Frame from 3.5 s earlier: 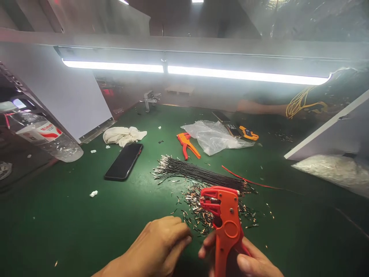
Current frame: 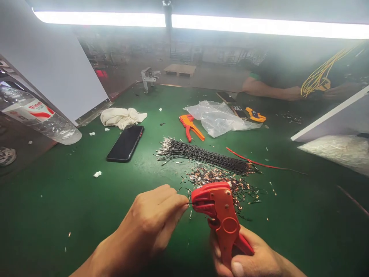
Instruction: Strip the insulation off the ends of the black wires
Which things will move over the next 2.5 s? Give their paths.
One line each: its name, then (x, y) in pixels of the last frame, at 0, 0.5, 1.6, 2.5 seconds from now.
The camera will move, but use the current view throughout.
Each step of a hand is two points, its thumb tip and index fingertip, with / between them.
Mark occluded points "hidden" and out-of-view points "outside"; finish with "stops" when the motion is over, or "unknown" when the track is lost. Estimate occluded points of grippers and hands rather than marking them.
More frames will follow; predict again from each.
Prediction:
left hand: (180, 204)/(191, 207) (178, 200)/(189, 202) (177, 203)/(188, 204) (175, 201)/(184, 204)
right hand: outside/(221, 261) outside/(219, 257) (232, 275)/(222, 258) (229, 275)/(215, 255)

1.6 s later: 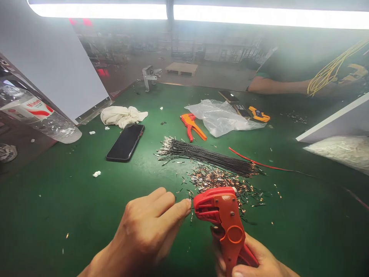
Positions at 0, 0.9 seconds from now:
red and orange wire stripper: (228, 225) (221, 223)
short black wire: (192, 208) (185, 202)
right hand: outside/(225, 265) outside/(218, 261)

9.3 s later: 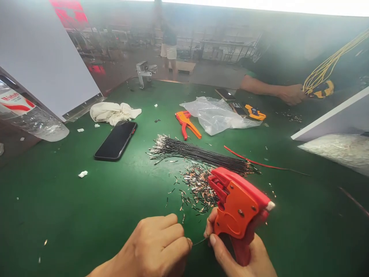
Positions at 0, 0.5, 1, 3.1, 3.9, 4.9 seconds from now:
red and orange wire stripper: (239, 211) (207, 237) (207, 222) (222, 210) (231, 209) (210, 225)
short black wire: (199, 242) hidden hidden hidden (183, 209) (172, 222)
left hand: (182, 238)/(183, 261) (182, 243)/(178, 264) (183, 237)/(171, 261) unknown
right hand: (208, 232)/(207, 224) (216, 260)/(205, 229) (217, 229)/(211, 213) (227, 269)/(201, 219) outside/(202, 214) outside/(184, 238)

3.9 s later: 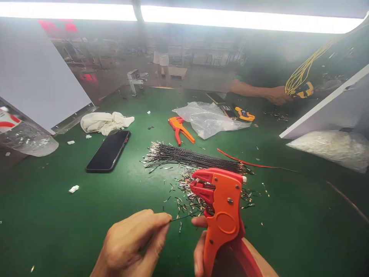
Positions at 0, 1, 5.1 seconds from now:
red and orange wire stripper: (224, 215) (204, 233) (212, 242)
short black wire: (178, 219) (166, 234) hidden
left hand: (162, 225)/(170, 226) (152, 231)/(155, 253) unknown
right hand: outside/(197, 222) outside/(179, 249) (198, 257)/(187, 250)

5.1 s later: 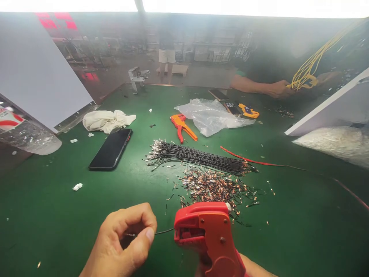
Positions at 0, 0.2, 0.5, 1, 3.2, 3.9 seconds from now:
red and orange wire stripper: (216, 240) (215, 241) (215, 238) (215, 237) (216, 203) (231, 218)
short black wire: hidden (157, 233) (158, 231) (157, 228) (189, 224) (173, 213)
right hand: (202, 255)/(191, 247) (200, 249)/(188, 237) (195, 243)/(184, 228) (162, 226)/(156, 222) (228, 238)/(211, 221) outside/(211, 239)

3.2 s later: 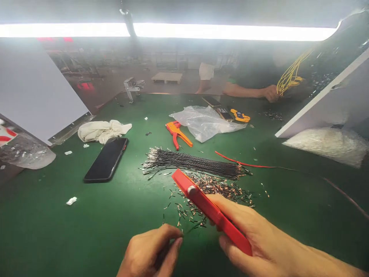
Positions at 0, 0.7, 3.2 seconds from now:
red and orange wire stripper: (210, 210) (227, 223) (221, 240)
short black wire: (187, 232) (170, 222) (176, 231)
left hand: (176, 236)/(181, 246) (156, 224)/(168, 223) (165, 229)/(177, 232)
right hand: (223, 244)/(207, 228) outside/(209, 247) outside

